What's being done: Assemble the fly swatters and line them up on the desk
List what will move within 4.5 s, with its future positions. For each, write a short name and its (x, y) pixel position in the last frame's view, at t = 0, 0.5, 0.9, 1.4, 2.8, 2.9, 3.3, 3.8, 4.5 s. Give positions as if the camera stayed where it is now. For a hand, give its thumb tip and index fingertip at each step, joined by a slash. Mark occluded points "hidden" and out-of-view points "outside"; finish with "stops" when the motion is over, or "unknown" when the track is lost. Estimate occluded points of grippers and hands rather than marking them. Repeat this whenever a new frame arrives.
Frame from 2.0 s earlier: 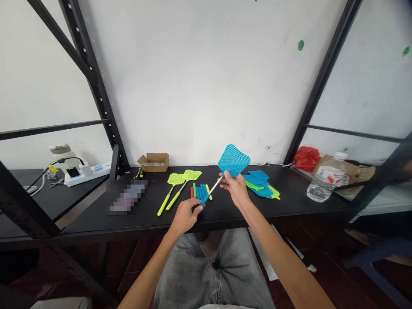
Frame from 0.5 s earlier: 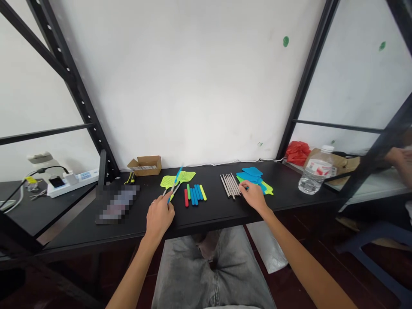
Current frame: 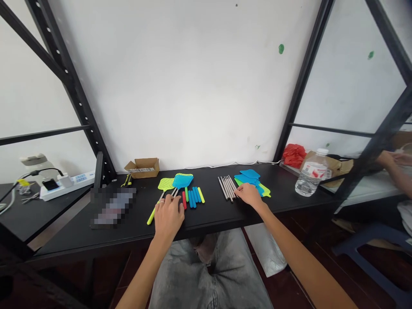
metal rod: (234, 186) (233, 186) (240, 179) (250, 173) (232, 180) (230, 179) (223, 185) (215, 189) (211, 187)
blue handle grip: (191, 199) (191, 199) (192, 197) (196, 190) (213, 200) (212, 199) (211, 201) (203, 203) (200, 203)
left hand: (180, 203)/(180, 199) (187, 203)/(187, 200) (193, 199)/(188, 206) (192, 198)/(188, 204) (204, 206)/(210, 208) (204, 206)/(209, 209) (203, 209)/(208, 209) (206, 201)/(209, 207) (205, 200)/(208, 206)
right hand: (237, 191)/(238, 195) (237, 191)/(240, 197) (243, 185)/(240, 190) (243, 180)/(243, 182) (217, 189)/(211, 188) (227, 178)/(219, 177) (224, 178)/(215, 185) (213, 187)/(204, 192) (246, 183)/(247, 184)

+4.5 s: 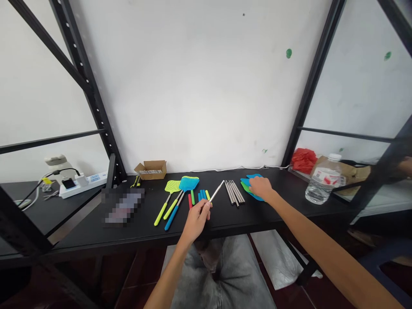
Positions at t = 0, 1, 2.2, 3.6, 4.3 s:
metal rod: (217, 191) (226, 199) (226, 198) (223, 195) (222, 195)
blue swatter head: (251, 183) (247, 184) (245, 183) (243, 174) (239, 173)
right hand: (253, 187)/(253, 188) (242, 193)/(240, 192) (241, 190)/(241, 191) (239, 185)/(242, 188) (238, 179)/(239, 183)

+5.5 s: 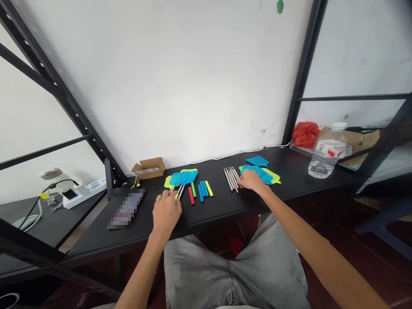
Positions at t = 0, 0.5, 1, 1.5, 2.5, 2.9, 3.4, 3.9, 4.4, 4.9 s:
metal rod: (236, 176) (242, 165) (241, 170) (243, 172) (227, 173) (225, 175) (207, 171) (209, 170) (213, 173) (217, 173)
green handle grip: (194, 190) (194, 190) (195, 187) (215, 191) (216, 191) (213, 193) (204, 191) (205, 191) (207, 192) (208, 193)
green swatter head: hidden hidden hidden (245, 169) hidden hidden (244, 170) (252, 165) (233, 147) (230, 146)
left hand: (177, 198)/(178, 192) (187, 200)/(187, 193) (196, 191)/(193, 196) (209, 199)/(209, 200) (209, 202)/(212, 199) (203, 202)/(210, 203) (199, 202)/(203, 203) stops
right hand: (241, 183)/(242, 184) (239, 177)/(242, 178) (237, 175)/(238, 177) (236, 172)/(234, 177) (229, 166)/(223, 173) (226, 181)/(226, 177) (249, 177)/(256, 175) (255, 171)/(256, 171) (231, 163)/(232, 163) (221, 160)/(221, 161)

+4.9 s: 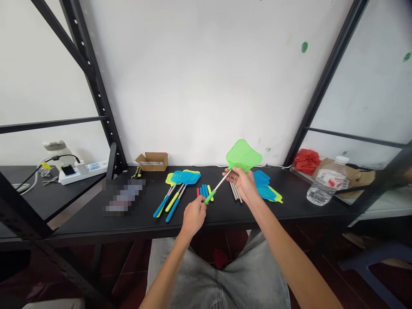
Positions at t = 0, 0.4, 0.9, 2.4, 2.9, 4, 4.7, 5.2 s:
metal rod: (223, 179) (222, 179) (222, 180) (220, 179) (224, 182) (230, 190) (224, 189) (184, 188)
green handle grip: (210, 197) (209, 197) (209, 197) (208, 196) (210, 196) (214, 201) (208, 203) (177, 199)
green swatter head: (243, 156) (244, 156) (243, 158) (260, 180) (251, 170) (256, 175) (245, 168) (194, 176)
left hand: (202, 204)/(206, 208) (202, 204)/(206, 208) (202, 205)/(206, 208) (200, 203)/(205, 206) (201, 204)/(206, 207) (203, 206)/(209, 210) (209, 201)/(211, 205) (178, 198)/(175, 200)
right hand: (232, 167)/(232, 168) (234, 166)/(233, 168) (233, 170)/(233, 170) (261, 180)/(260, 175) (252, 172)/(253, 170) (258, 173)/(255, 176) (244, 169)/(244, 151) (242, 185)/(243, 180)

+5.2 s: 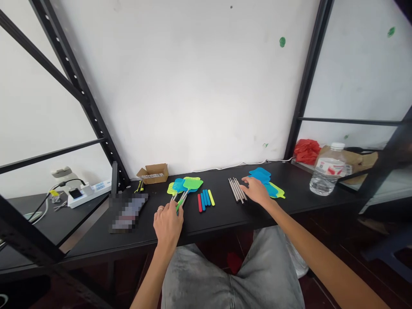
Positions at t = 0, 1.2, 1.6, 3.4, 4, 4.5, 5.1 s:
metal rod: (241, 188) (237, 179) (245, 173) (223, 170) (224, 171) (224, 171) (232, 172)
yellow handle grip: (211, 197) (216, 193) (230, 192) (223, 192) (224, 192) (224, 192) (227, 194)
yellow swatter head: (277, 191) (277, 191) (277, 191) (269, 193) (257, 193) (254, 190) (252, 148)
left hand: (179, 207)/(177, 209) (218, 196)/(214, 197) (227, 200)/(225, 203) (222, 200)/(223, 204) stops
right hand: (242, 185)/(243, 180) (234, 184)/(236, 182) (242, 174)/(244, 175) (270, 189)/(277, 188) (264, 194)/(269, 192) (257, 196)/(266, 196) (247, 155)/(249, 153)

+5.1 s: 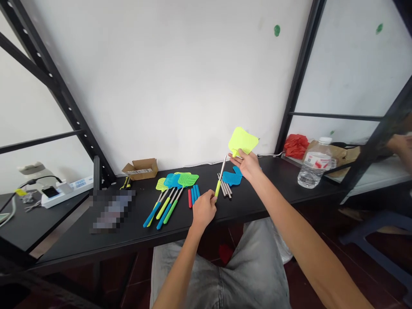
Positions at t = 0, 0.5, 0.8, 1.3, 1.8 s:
yellow swatter head: (243, 142) (236, 139) (234, 139) (228, 140) (221, 144)
right hand: (237, 149)/(240, 148) (231, 147)/(236, 144) (230, 146)/(234, 146) (228, 146)/(231, 150) (221, 152)/(223, 153)

